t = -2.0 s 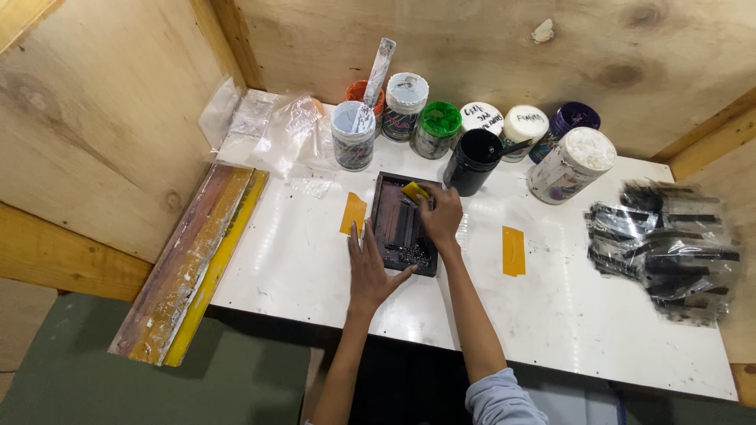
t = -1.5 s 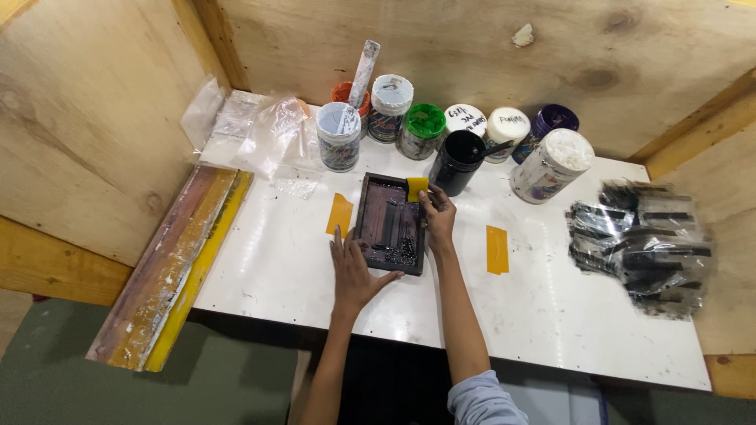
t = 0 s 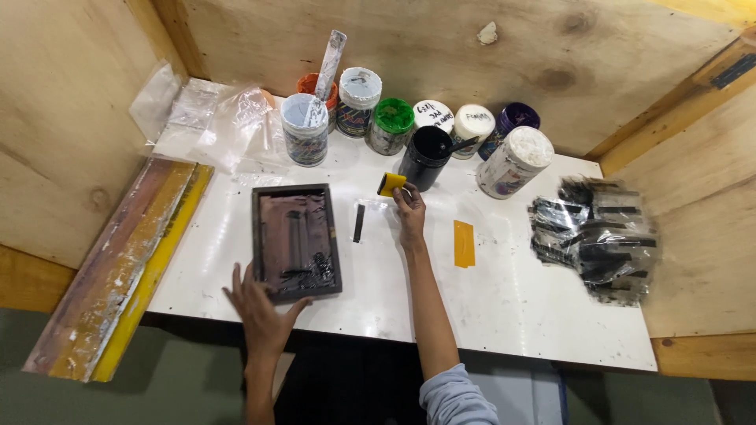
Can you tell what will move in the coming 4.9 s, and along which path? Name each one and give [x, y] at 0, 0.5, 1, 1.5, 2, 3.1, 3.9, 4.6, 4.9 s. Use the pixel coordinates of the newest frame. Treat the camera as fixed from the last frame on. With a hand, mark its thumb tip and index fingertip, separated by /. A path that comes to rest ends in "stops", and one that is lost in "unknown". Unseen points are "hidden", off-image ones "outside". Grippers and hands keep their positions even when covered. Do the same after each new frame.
small dark screen-printing frame: [297, 241] [291, 255] [375, 230] [389, 228] stops
small yellow squeegee: [392, 185] [388, 187] [429, 183] [426, 183] [396, 194] [390, 197] [388, 202] [386, 210] [385, 218]
left hand: [312, 300]/[266, 278] [305, 317]/[261, 298] [382, 284]/[346, 262] [395, 277]/[362, 256] [396, 277]/[360, 256] [397, 279]/[360, 255] [399, 276]/[368, 247] stops
right hand: [395, 189]/[401, 182] [390, 191]/[396, 184] [431, 187]/[436, 181] [430, 187]/[434, 179] [398, 199]/[403, 189] [394, 200]/[396, 196] [392, 204]/[390, 200] [396, 213]/[388, 209] [393, 222]/[386, 217]

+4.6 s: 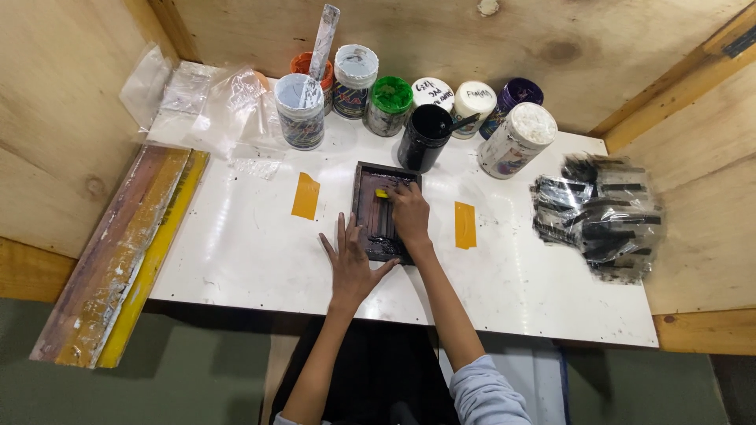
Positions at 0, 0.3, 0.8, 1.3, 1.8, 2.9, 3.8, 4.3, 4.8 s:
small yellow squeegee: [384, 194] [382, 202] [379, 217] [379, 228] [377, 233] [384, 235] [382, 222] [383, 205] [383, 193]
right hand: [394, 197]/[386, 192] [391, 206]/[384, 201] [394, 222]/[383, 217] [391, 233]/[381, 228] [390, 240]/[380, 236] [388, 237]/[391, 229] [385, 224]/[388, 216] [387, 206]/[389, 200] [387, 194]/[392, 188]

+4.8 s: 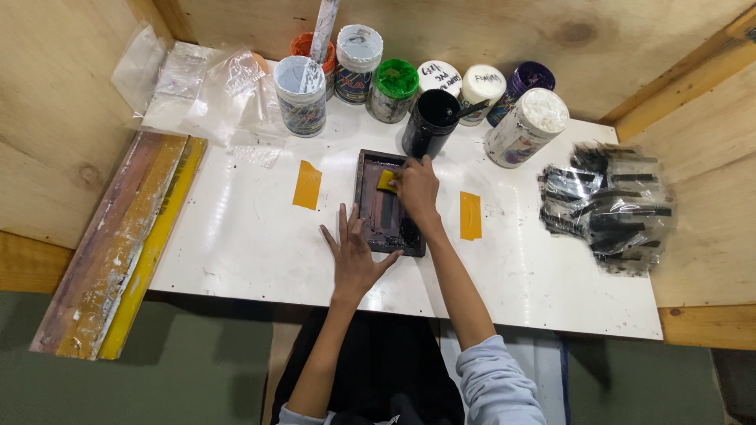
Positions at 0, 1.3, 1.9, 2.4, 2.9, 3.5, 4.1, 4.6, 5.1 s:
small dark screen-printing frame: [391, 203] [390, 203] [391, 201] [350, 207] [400, 204] [414, 199] stops
small yellow squeegee: [387, 181] [405, 170] [428, 163] [422, 166] [416, 170] [423, 171] [418, 173] stops
left hand: [401, 251]/[366, 223] [399, 253]/[365, 233] [390, 247]/[362, 235] [354, 259]/[307, 227] [403, 254]/[372, 234] [418, 246]/[389, 233] stops
right hand: [391, 182]/[396, 176] [412, 171]/[416, 165] [432, 164]/[436, 163] [424, 169]/[427, 161] [420, 173]/[429, 163] [427, 174]/[435, 168] [426, 177]/[431, 172] [421, 177]/[421, 173] [423, 176]/[420, 174]

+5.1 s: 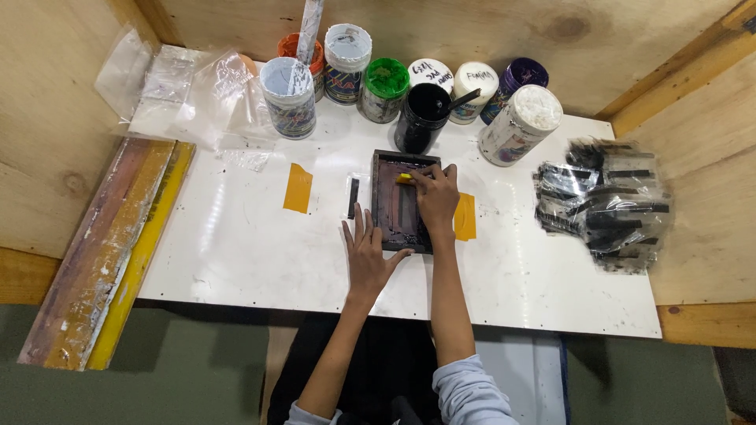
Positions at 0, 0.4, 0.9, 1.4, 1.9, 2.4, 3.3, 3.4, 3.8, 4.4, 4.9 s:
small yellow squeegee: [405, 178] [406, 175] [405, 172] [404, 176] [401, 190] [401, 207] [400, 226] [402, 221] [409, 215] [407, 219] [406, 198]
left hand: [413, 250]/[385, 241] [412, 250]/[385, 239] [412, 251]/[384, 237] [414, 250]/[384, 238] [413, 250]/[384, 237] [412, 249]/[375, 213] stops
right hand: [414, 177]/[411, 175] [416, 173]/[412, 172] [411, 172]/[411, 170] [413, 175]/[408, 174] [415, 193]/[405, 190] [415, 212]/[404, 206] [413, 230]/[404, 225] [415, 222]/[410, 219] [418, 216]/[415, 209] [414, 219]/[413, 211] [409, 198]/[411, 193]

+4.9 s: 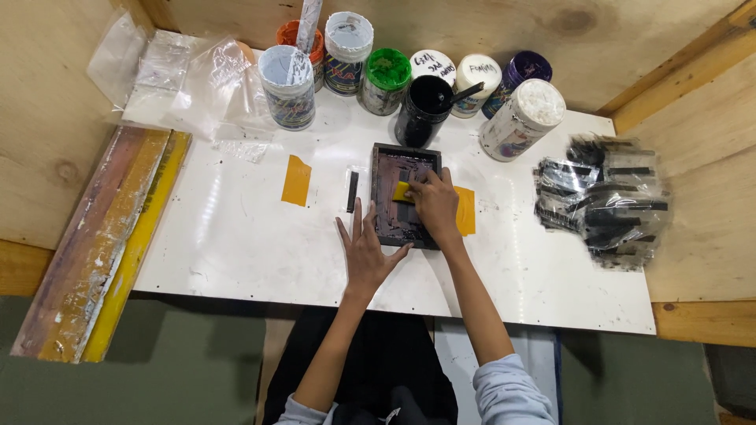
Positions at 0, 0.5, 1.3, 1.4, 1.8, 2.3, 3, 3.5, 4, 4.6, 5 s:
small dark screen-printing frame: [406, 195] [406, 195] [407, 196] [407, 197] [406, 197] [408, 196] [374, 197] [290, 209] [261, 217] stops
small yellow squeegee: [404, 191] [404, 171] [427, 156] [432, 160] [433, 166] [435, 166] [404, 162] [315, 163] [279, 171] stops
clear plastic sheet with black stripes: [361, 191] [361, 191] [361, 191] [361, 191] [361, 191] [361, 191] [361, 191] [361, 191] [382, 199] [384, 198] [416, 198]
left hand: [412, 244]/[377, 207] [412, 244]/[378, 209] [409, 246]/[378, 216] [407, 245]/[380, 222] [408, 245]/[382, 233] [408, 246]/[384, 234] [373, 251]/[339, 221] [302, 267]/[275, 264] [279, 270]/[224, 250] stops
right hand: [408, 191]/[410, 186] [406, 169]/[410, 163] [426, 155]/[438, 153] [430, 157]/[441, 157] [434, 166]/[443, 158] [432, 165]/[446, 156] [448, 161]/[450, 159] [422, 180]/[423, 174] [416, 177]/[419, 175] [423, 177]/[424, 171] [460, 185]/[461, 182]

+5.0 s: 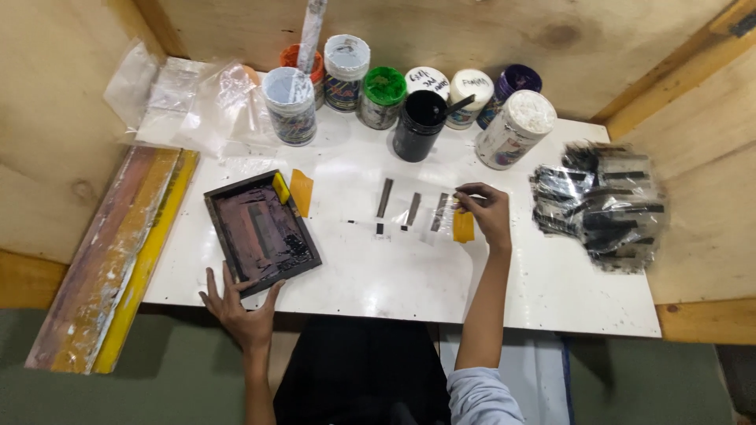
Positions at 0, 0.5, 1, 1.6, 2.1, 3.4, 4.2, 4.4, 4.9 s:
clear plastic sheet with black stripes: [415, 207] [567, 180] [573, 197] [571, 200] [561, 201] stops
blank clear plastic sheet: hidden hidden hidden hidden hidden [159, 122] [355, 191] [386, 221] [378, 218]
left hand: [280, 281]/[229, 267] [281, 280]/[232, 266] [279, 279]/[253, 286] [279, 280]/[252, 285] [276, 287]/[225, 274] [189, 131]/[182, 113] [321, 195]/[325, 166] [361, 205]/[371, 178] [358, 208]/[364, 181]
right hand: [457, 193]/[459, 191] [581, 214]/[586, 213] [584, 225]/[587, 224] [579, 227]/[585, 225] [578, 231]/[588, 227] [571, 219]/[576, 212] [498, 185]/[503, 174] [450, 171]/[417, 164] [398, 201]/[389, 174]

